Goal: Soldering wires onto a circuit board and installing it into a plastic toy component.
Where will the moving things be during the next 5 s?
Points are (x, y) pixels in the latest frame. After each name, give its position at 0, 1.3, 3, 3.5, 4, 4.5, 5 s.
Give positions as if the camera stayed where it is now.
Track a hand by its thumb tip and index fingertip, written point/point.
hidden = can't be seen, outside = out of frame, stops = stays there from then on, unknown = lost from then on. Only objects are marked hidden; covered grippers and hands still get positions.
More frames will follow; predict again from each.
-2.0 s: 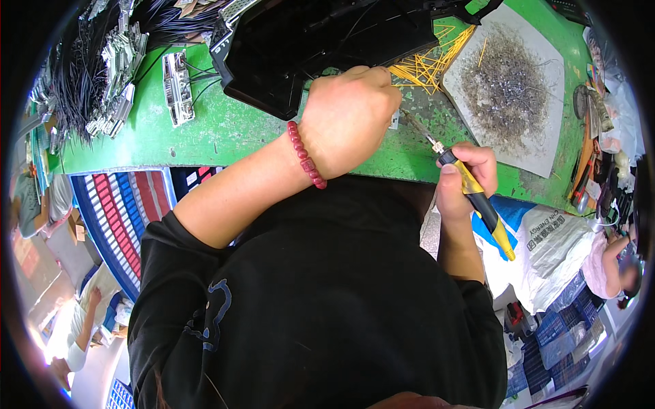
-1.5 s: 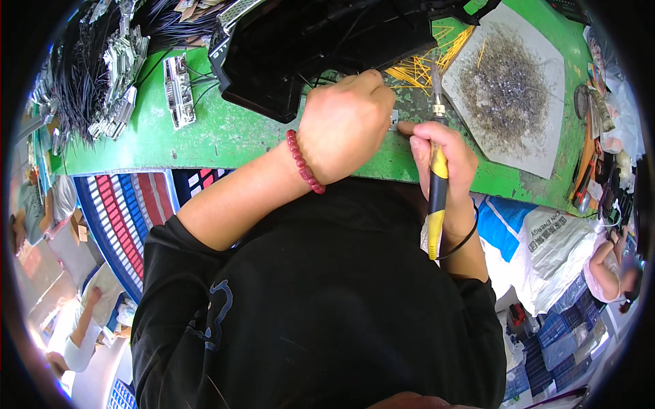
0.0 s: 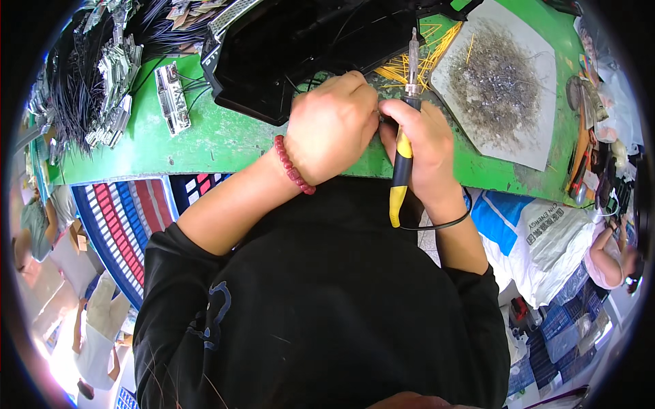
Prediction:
yellow and black soldering iron: (405, 141) (531, 155) (473, 171) (467, 164) (472, 177) (451, 179) (459, 184)
right hand: (388, 128)/(383, 106) (519, 129)/(527, 124) (457, 165)/(467, 140) (452, 152)/(457, 121) (458, 163)/(453, 141) (430, 163)/(439, 154) (438, 170)/(448, 160)

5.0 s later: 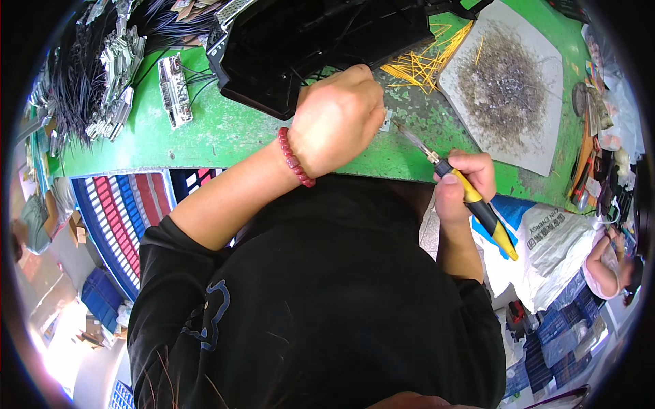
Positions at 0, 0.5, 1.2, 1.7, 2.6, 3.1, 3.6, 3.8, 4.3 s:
yellow and black soldering iron: (463, 186) (466, 184) (455, 171) (431, 152) (431, 150) (443, 143) (418, 139) stops
small circuit board with wires: (386, 121) (386, 121) (388, 117) (390, 118) (397, 107) (397, 113) (387, 118) stops
left hand: (378, 106)/(371, 106) (375, 106)/(369, 109) (376, 105)/(374, 103) (376, 105)/(373, 102) (369, 116)/(382, 98) (370, 104)/(373, 104) (371, 110)/(371, 106) (375, 111)/(372, 107) (375, 103)/(368, 104)
right hand: (442, 171)/(453, 162) (451, 170)/(460, 157) (425, 142)/(436, 125) (395, 128)/(410, 107) (409, 122)/(414, 114) (411, 117)/(424, 104) (396, 131)/(393, 111) (388, 131)/(390, 106) (390, 130)/(397, 101)

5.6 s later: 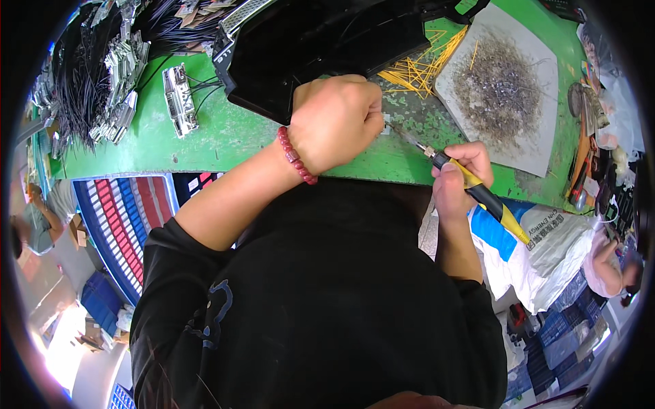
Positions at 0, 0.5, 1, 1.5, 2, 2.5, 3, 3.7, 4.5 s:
yellow and black soldering iron: (466, 178) (473, 182) (470, 177) (460, 174) (436, 157) (443, 151) (426, 155) (430, 148) (461, 173)
small circuit board with wires: (386, 124) (385, 124) (386, 123) (385, 124) (392, 120) (395, 119) (390, 114) (393, 115) (398, 115)
left hand: (373, 111)/(366, 111) (374, 112)/(364, 112) (373, 112)/(365, 112) (372, 111)/(365, 113) (376, 111)/(371, 109) (373, 119)/(376, 111) (373, 93)/(386, 82) (381, 143)/(387, 134) (392, 142)/(393, 136)
right hand: (447, 164)/(450, 153) (458, 167)/(463, 156) (457, 164)/(464, 149) (443, 155)/(450, 127) (402, 136)/(418, 116) (415, 119)/(424, 108) (404, 129)/(407, 123) (407, 121)/(409, 112) (413, 161)/(441, 130)

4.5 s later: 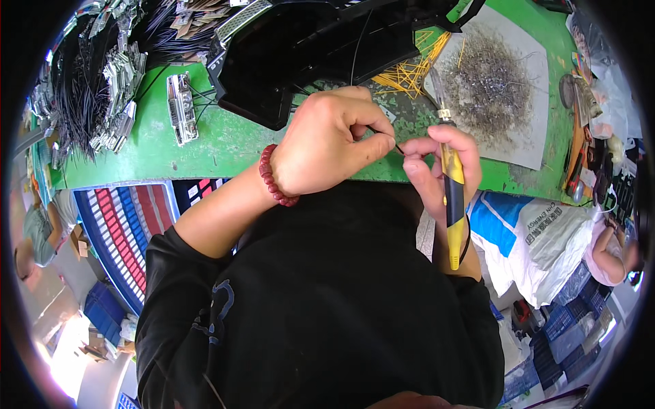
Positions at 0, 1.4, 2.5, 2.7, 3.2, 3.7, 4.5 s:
yellow and black soldering iron: (452, 169) (454, 165) (531, 159) (476, 182) (447, 193) stops
left hand: (384, 142)/(384, 136) (375, 130)/(374, 125) (371, 124)/(366, 122) stops
right hand: (406, 160)/(430, 128) (430, 146)/(439, 120) (517, 131)/(520, 127) (464, 166)/(469, 155) (427, 182)/(439, 169) stops

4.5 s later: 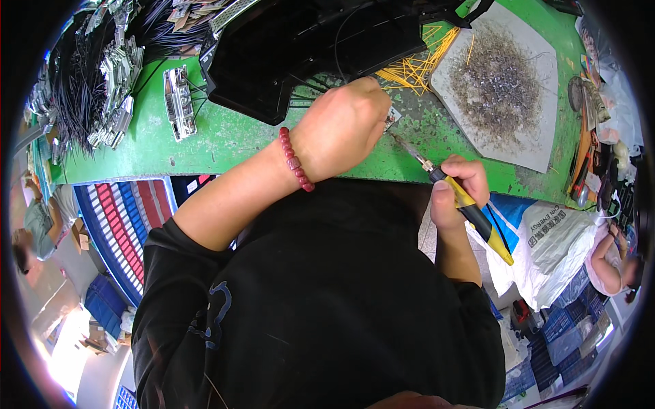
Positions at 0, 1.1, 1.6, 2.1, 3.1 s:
yellow and black soldering iron: (457, 194) (429, 146) (566, 128) (543, 159) (481, 133)
black plastic toy car body: (313, 49) (313, 49) (313, 49) (384, 9) (117, 246)
small circuit board with wires: (392, 117) (394, 114) (485, 45) (510, 86) hidden
chrome toy light piece: (179, 102) (179, 102) (200, 131) outside hidden
left hand: (374, 120)/(371, 118) (379, 125)/(380, 103) (283, 88)/(323, 48) outside (111, 275)/(114, 278)
right hand: (435, 182)/(446, 168) (397, 128)/(399, 118) (490, 63)/(568, 57) (515, 97)/(543, 100) (449, 86)/(467, 66)

